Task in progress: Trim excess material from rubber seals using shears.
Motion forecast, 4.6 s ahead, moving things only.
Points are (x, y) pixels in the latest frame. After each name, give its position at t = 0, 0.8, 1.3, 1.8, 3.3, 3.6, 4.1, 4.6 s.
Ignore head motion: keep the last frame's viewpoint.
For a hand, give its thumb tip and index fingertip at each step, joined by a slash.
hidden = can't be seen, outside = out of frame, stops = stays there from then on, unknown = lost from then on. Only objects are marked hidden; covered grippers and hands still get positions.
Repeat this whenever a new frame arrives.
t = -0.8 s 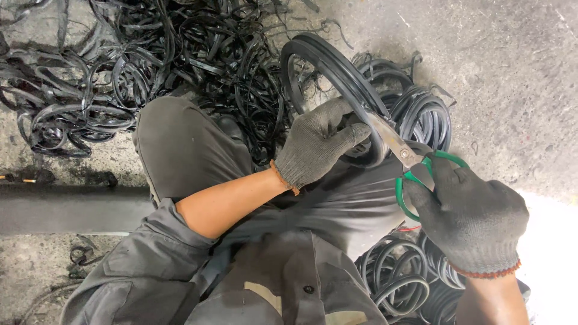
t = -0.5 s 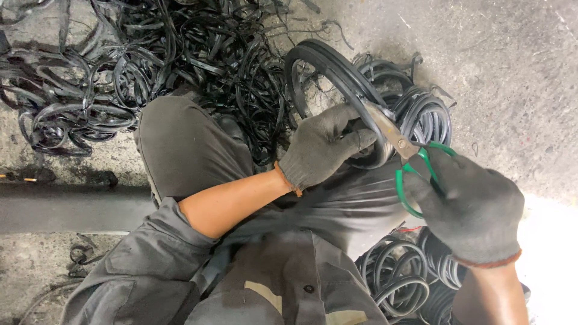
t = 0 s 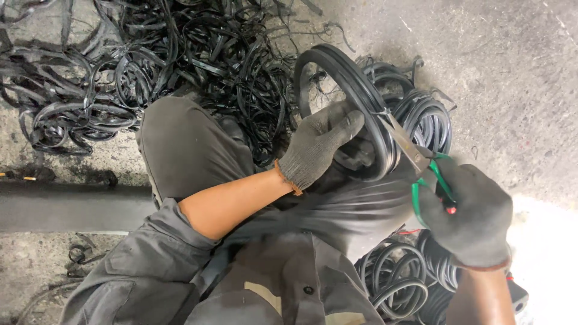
black rubber seal ring: (348, 110) (341, 97) (338, 99) (335, 99) (333, 109) (336, 112) (341, 104) (346, 112)
green-handled shears: (423, 168) (407, 164) (416, 164) (412, 165) (421, 169) (420, 163) (426, 170) (420, 174)
left hand: (354, 118)/(364, 107) (357, 119)/(367, 121) (358, 122)/(365, 116) (359, 123)/(368, 121) (371, 139)/(371, 132) (372, 144)/(370, 142) (359, 127)/(371, 122) (362, 129)/(370, 111)
right hand: (423, 178)/(428, 170) (394, 183)/(427, 165) (404, 181)/(431, 158) (402, 189)/(429, 161) (418, 191)/(446, 166) (420, 188)/(447, 160) (425, 187)/(447, 162) (411, 194)/(439, 174)

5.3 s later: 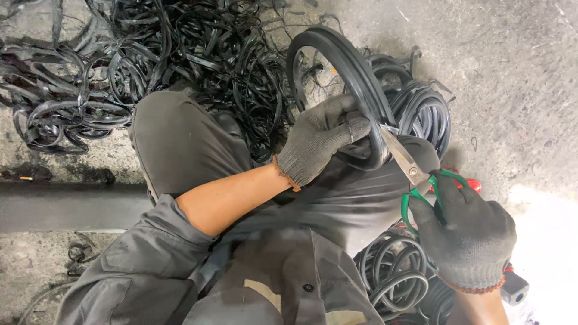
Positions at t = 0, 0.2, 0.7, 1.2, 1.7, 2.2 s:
green-handled shears: (418, 178) (417, 177) (417, 174) (419, 170) (416, 163) (419, 163)
left hand: (360, 127)/(368, 106) (362, 127)/(367, 106) (366, 126)/(369, 110) (365, 124)/(370, 111) (368, 128)/(366, 112) (372, 130)/(369, 117)
right hand: (408, 200)/(440, 174) (406, 196)/(437, 172) (408, 194)/(437, 172) (413, 188)/(438, 168) (409, 181)/(436, 154) (412, 186)/(436, 159)

